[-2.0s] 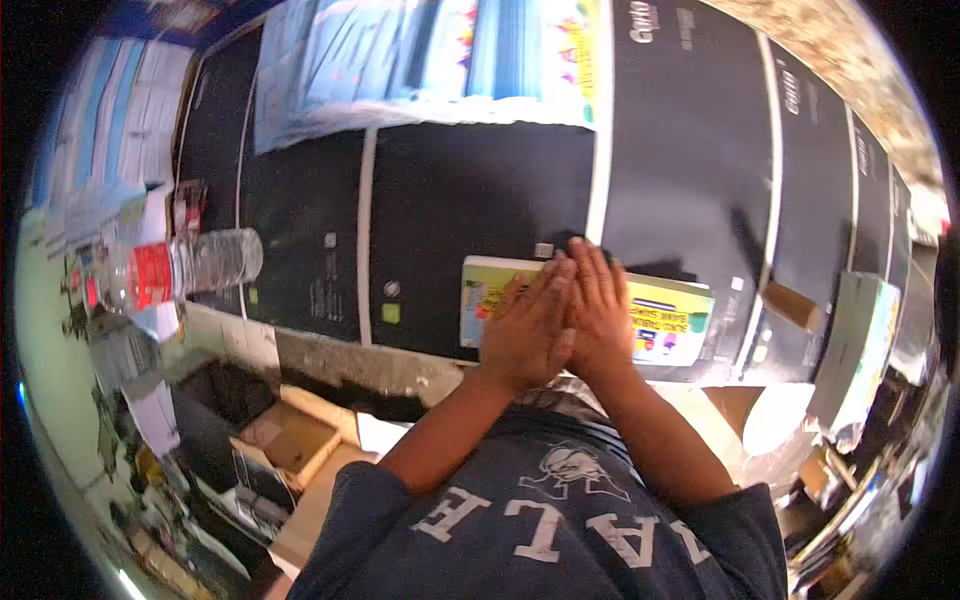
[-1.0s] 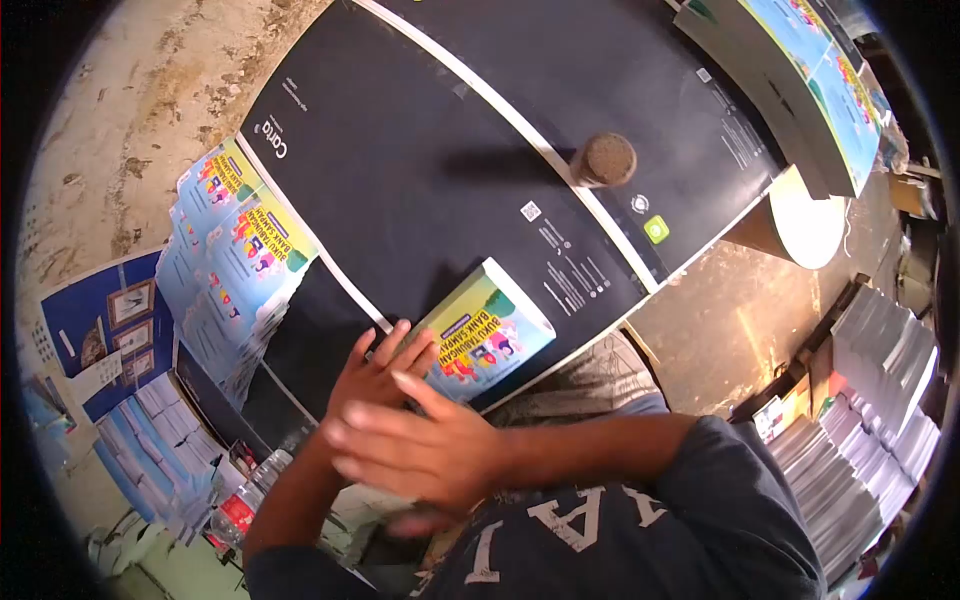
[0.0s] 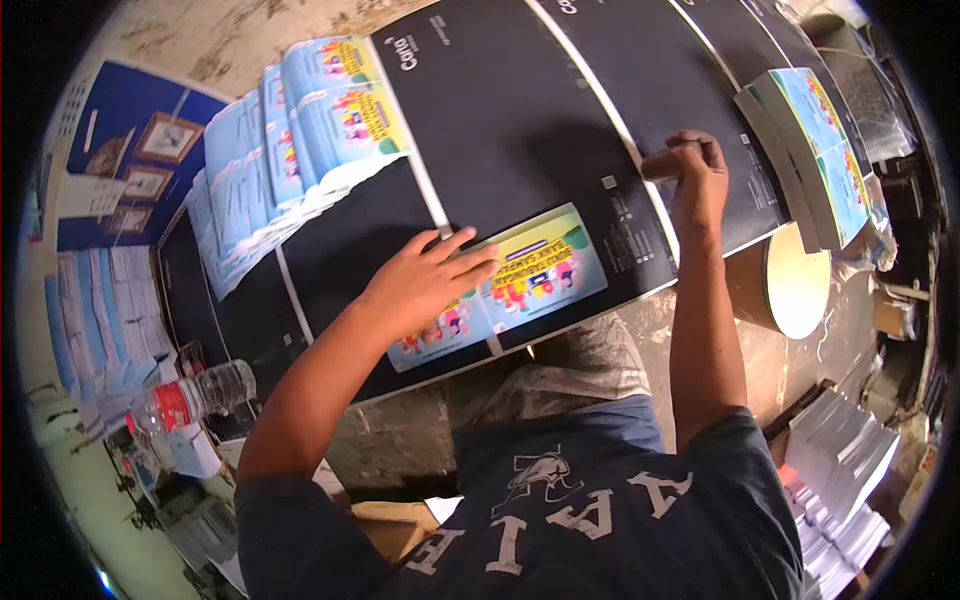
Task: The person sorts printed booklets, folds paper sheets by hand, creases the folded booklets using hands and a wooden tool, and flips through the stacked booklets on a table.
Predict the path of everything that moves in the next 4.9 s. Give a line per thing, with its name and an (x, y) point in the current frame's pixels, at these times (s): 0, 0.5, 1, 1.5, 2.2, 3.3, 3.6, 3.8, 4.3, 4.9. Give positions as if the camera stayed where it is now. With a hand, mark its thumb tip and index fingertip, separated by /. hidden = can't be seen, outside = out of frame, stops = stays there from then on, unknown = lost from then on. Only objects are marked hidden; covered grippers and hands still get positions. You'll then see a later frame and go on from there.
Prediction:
stack of colorful folded booklets: (492, 292) (475, 299) (462, 297) (470, 293) (500, 282) (514, 276) (505, 277) (491, 280) (473, 292) (470, 294)
wooden creasing tool: (670, 162) (527, 340) (472, 343) (386, 396) (486, 362) (586, 309) (587, 331) (588, 316) (530, 325) (486, 374)
left hand: (428, 323)/(491, 263) (420, 329)/(483, 267) (439, 315)/(485, 272) (439, 315)/(485, 267) (457, 280)/(495, 264) (473, 282)/(496, 269) (461, 287)/(497, 271) (446, 307)/(502, 266) (471, 296)/(496, 262) (473, 292)/(485, 252)
right hand: (676, 147)/(678, 136) (491, 341)/(500, 349) (437, 374)/(445, 374) (353, 459)/(358, 448) (467, 382)/(482, 371) (580, 322)/(611, 322) (582, 343)/(591, 314) (583, 339)/(588, 333) (498, 343)/(524, 359) (438, 402)/(435, 375)

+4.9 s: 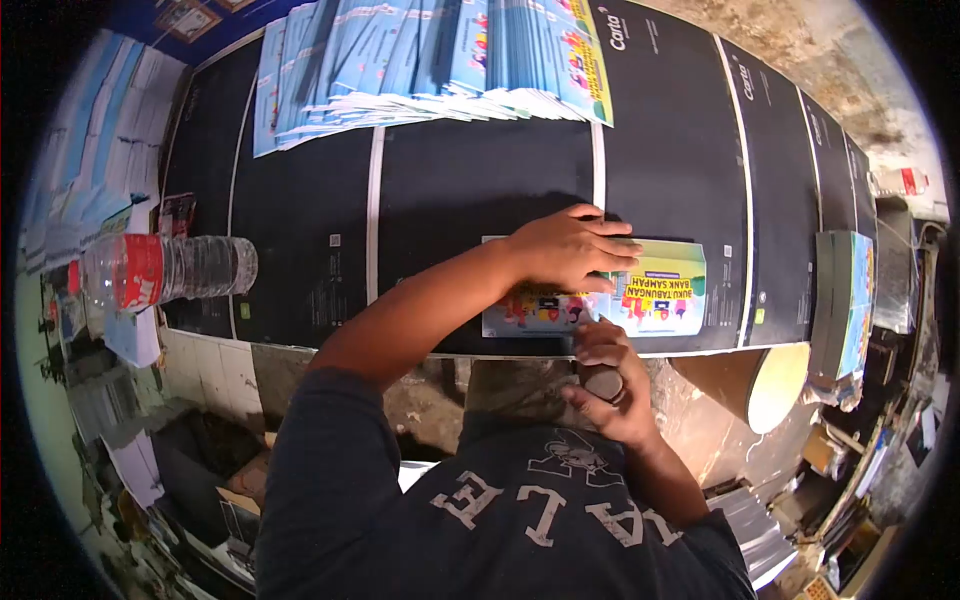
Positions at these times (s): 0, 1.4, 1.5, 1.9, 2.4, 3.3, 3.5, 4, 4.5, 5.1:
stack of colorful folded booklets: (600, 289) (598, 290) (599, 286) (599, 288) (607, 288) (608, 289) (605, 288) (613, 284) (640, 280) (635, 286)
wooden creasing tool: (602, 375) (517, 344) (520, 345) (501, 348) (545, 342) (557, 345) (553, 346) (525, 340) (664, 345) (711, 355)
left hand: (607, 289)/(633, 259) (607, 307)/(629, 281) (603, 293)/(628, 263) (600, 302)/(630, 261) (599, 300)/(625, 266) (598, 300)/(629, 263) (600, 301)/(629, 266) (601, 300)/(628, 269) (620, 298)/(638, 268) (618, 289)/(629, 257)
right hand: (562, 393)/(583, 365) (493, 374)/(510, 383) (492, 385)/(513, 387) (465, 446)/(495, 433) (509, 381)/(539, 382) (536, 380)/(555, 382) (522, 387)/(544, 387) (489, 380)/(516, 379) (643, 361)/(655, 365) (715, 394)/(706, 370)

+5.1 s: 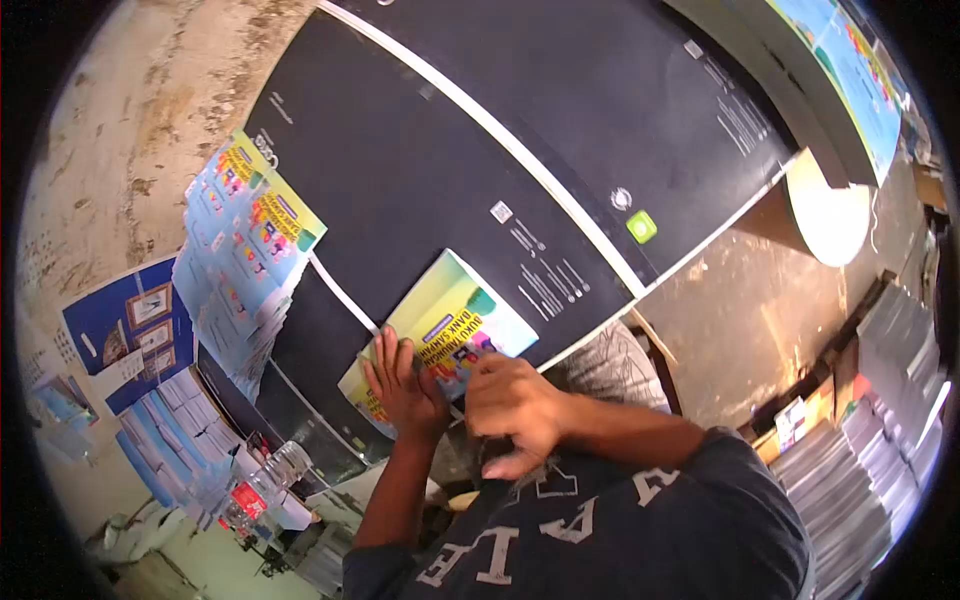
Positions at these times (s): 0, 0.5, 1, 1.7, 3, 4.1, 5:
stack of colorful folded booklets: (442, 342) (417, 352) (404, 372) (401, 371) (408, 372) (408, 366) (365, 422)
wooden creasing tool: (492, 412) (442, 438) (388, 456) (380, 464) (376, 456) (350, 467) (391, 448)
left hand: (423, 364)/(404, 337) (402, 371)/(387, 337) (392, 384)/(397, 369) (399, 394)/(392, 364) (396, 391)/(391, 353) (396, 392)/(388, 361) outside
right hand: (482, 475)/(494, 431) (435, 477)/(435, 455) (386, 472)/(404, 471) (378, 491)/(389, 481) (369, 462)/(390, 462) (350, 501)/(369, 499) (390, 443)/(398, 438)

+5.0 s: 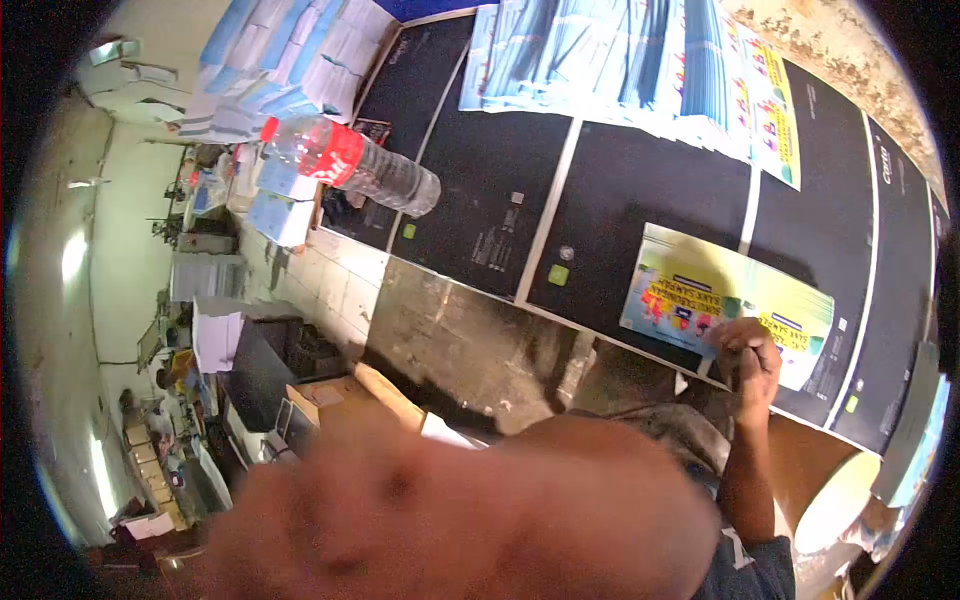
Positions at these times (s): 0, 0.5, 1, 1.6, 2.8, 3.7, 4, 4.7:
stack of colorful folded booklets: (726, 306) (730, 306) (729, 304) (740, 309) (718, 382) (708, 365) (710, 357) (715, 347)
wooden creasing tool: (734, 351) (737, 344) (659, 343) (766, 350) (889, 352) stops
left hand: outside (695, 288)/(721, 269) (693, 292)/(718, 269) (706, 291)/(747, 245) (695, 387)/(710, 379) (674, 367)/(694, 351) (666, 364)/(689, 348) (653, 345)/(674, 328)
right hand: (743, 348)/(729, 348) (752, 360)/(722, 341) (635, 366)/(635, 355) (778, 363)/(761, 366) (749, 396)/(737, 387) (732, 406)/(741, 396) (769, 394)/(766, 387) (773, 392)/(812, 350)

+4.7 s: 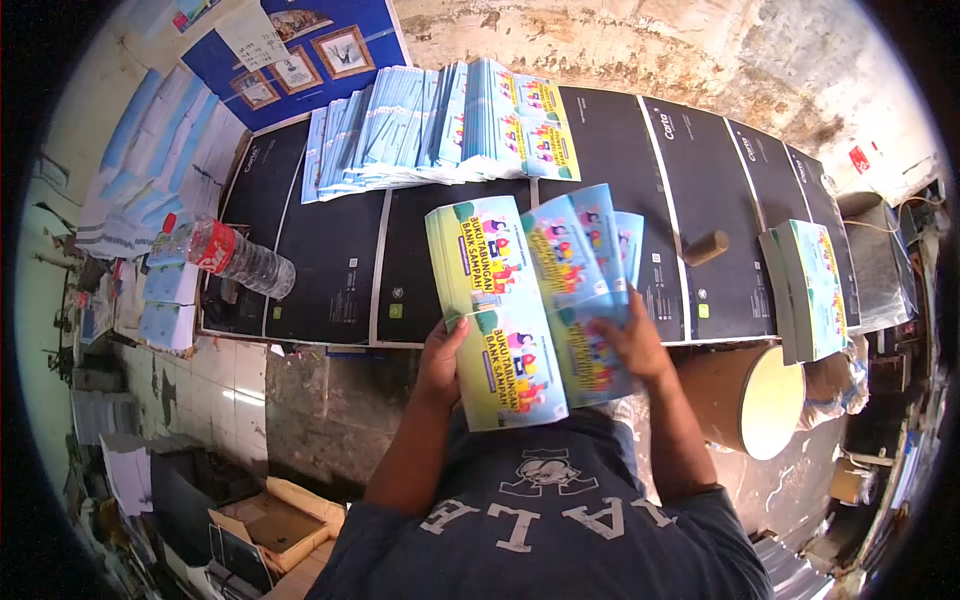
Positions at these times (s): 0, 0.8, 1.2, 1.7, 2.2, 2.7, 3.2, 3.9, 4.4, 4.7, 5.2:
left hand: (467, 318)/(482, 304) (474, 320)/(490, 309) (488, 320)/(508, 308) (471, 320)/(490, 311) (457, 319)/(475, 306) (486, 322)/(506, 311) (491, 317)/(514, 307) (476, 324)/(495, 313) (474, 312)/(495, 308) (483, 309)/(499, 305) (495, 304)/(503, 308)
right hand: (599, 324)/(620, 280) (571, 320)/(577, 322) (546, 340)/(563, 318) (585, 323)/(582, 319) (596, 325)/(594, 315) (563, 338)/(572, 315) (555, 342)/(561, 317) (580, 339)/(582, 330) (570, 342)/(569, 315) (578, 307)/(640, 269) (564, 256)/(567, 222)

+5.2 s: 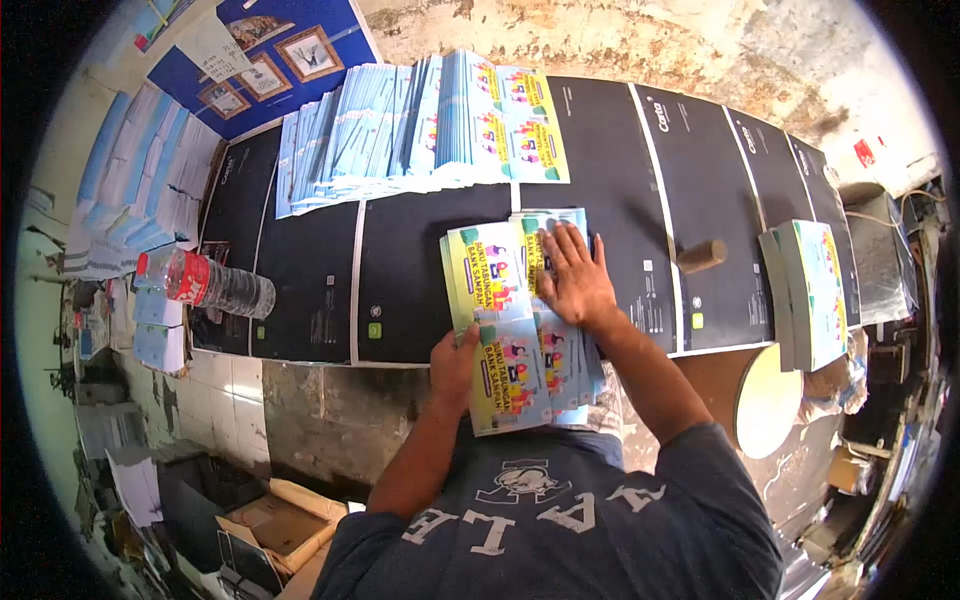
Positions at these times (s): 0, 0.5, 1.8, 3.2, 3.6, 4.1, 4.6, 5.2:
stack of colorful folded booklets: (519, 321) (517, 317) (444, 335) (446, 327) (427, 332) (439, 337) stops
left hand: (474, 325)/(483, 326) (476, 325)/(483, 320) (365, 359)/(377, 330) (344, 357)/(359, 336) (346, 354)/(350, 329) (402, 357)/(386, 319) (352, 357)/(370, 353) (380, 352)/(373, 322)
right hand: (547, 270)/(550, 232) (547, 324)/(553, 281) (491, 335)/(508, 331) (473, 335)/(468, 337) (463, 355)/(472, 342) (448, 362)/(471, 348) (475, 337)/(474, 342) (485, 347)/(513, 287)

